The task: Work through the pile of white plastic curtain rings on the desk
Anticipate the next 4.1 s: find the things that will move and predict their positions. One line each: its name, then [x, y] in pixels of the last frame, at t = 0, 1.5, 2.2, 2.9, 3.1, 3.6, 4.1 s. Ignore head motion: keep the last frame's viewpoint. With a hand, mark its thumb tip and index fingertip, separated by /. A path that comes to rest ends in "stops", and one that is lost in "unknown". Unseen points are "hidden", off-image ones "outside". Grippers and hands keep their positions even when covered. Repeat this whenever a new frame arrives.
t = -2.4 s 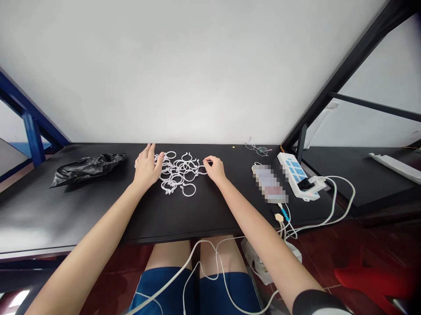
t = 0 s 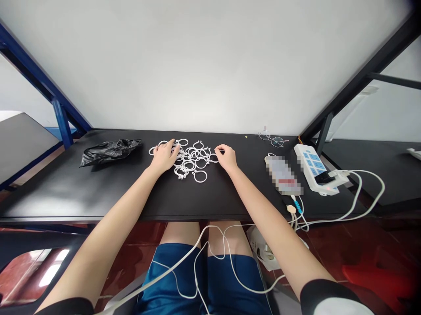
white plastic curtain ring: hidden [222, 158] [216, 146] [211, 145] [211, 145] [207, 148] [206, 146]
left hand: [179, 147]/[175, 140] [182, 148]/[184, 150] [216, 150]/[215, 137] [214, 145]/[215, 142] [213, 143]/[214, 143] [206, 137]/[209, 150] [210, 142]/[205, 152]
right hand: [217, 149]/[214, 152] [223, 156]/[220, 152] [217, 144]/[216, 146] [214, 144]/[210, 147] [217, 138]/[213, 142] [210, 145]/[211, 145] [207, 150]/[209, 150]

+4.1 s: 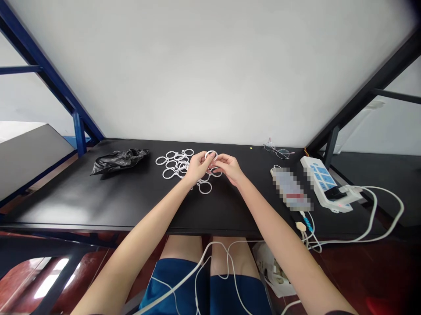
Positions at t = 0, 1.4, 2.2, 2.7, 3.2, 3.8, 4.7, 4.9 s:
left hand: [215, 154]/[210, 163] [212, 152]/[215, 158] [212, 150]/[210, 151] stops
right hand: [212, 162]/[213, 162] [217, 155]/[218, 158] [214, 158]/[214, 160] [214, 157]/[214, 158] [212, 160]/[214, 159] stops

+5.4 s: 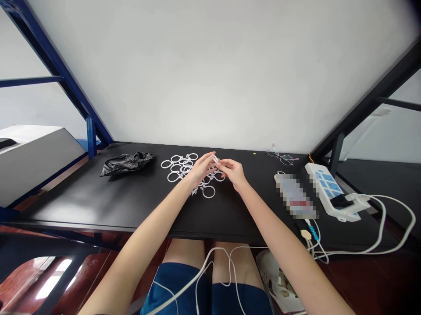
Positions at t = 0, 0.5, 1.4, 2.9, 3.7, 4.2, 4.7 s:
white plastic curtain ring: [216, 160] [232, 160] hidden hidden hidden hidden hidden
white plastic curtain ring: [220, 176] [220, 176] [219, 176] [224, 169] [222, 169] stops
left hand: [214, 155]/[216, 153] [211, 155]/[214, 155] [211, 155]/[213, 158] [223, 168]/[221, 165] [224, 171]/[222, 168] [225, 169]/[222, 170] [224, 168]/[222, 167]
right hand: [217, 164]/[217, 163] [236, 166]/[234, 165] [222, 172]/[220, 170] [225, 164]/[226, 164] [223, 167]/[223, 166] stops

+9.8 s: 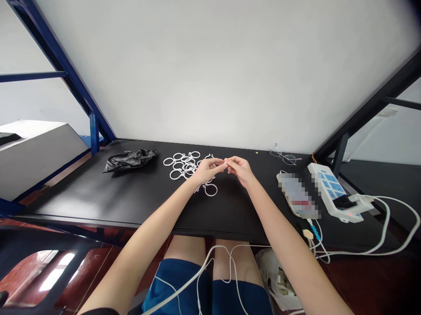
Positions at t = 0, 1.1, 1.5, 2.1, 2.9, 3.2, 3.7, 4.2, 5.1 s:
left hand: [228, 166]/[228, 163] [227, 163]/[228, 164] [227, 163]/[227, 162] [218, 170]/[219, 167] [218, 170]/[219, 169] [221, 166]/[222, 166] [221, 165]/[220, 164] [220, 165]/[219, 155] [223, 161]/[222, 159]
right hand: [225, 160]/[226, 163] [225, 160]/[226, 163] [225, 160]/[227, 162] [235, 162]/[235, 162] [235, 162]/[235, 163] [233, 160]/[234, 161] [231, 159]/[232, 161] [221, 164]/[222, 163] [226, 159]/[228, 163]

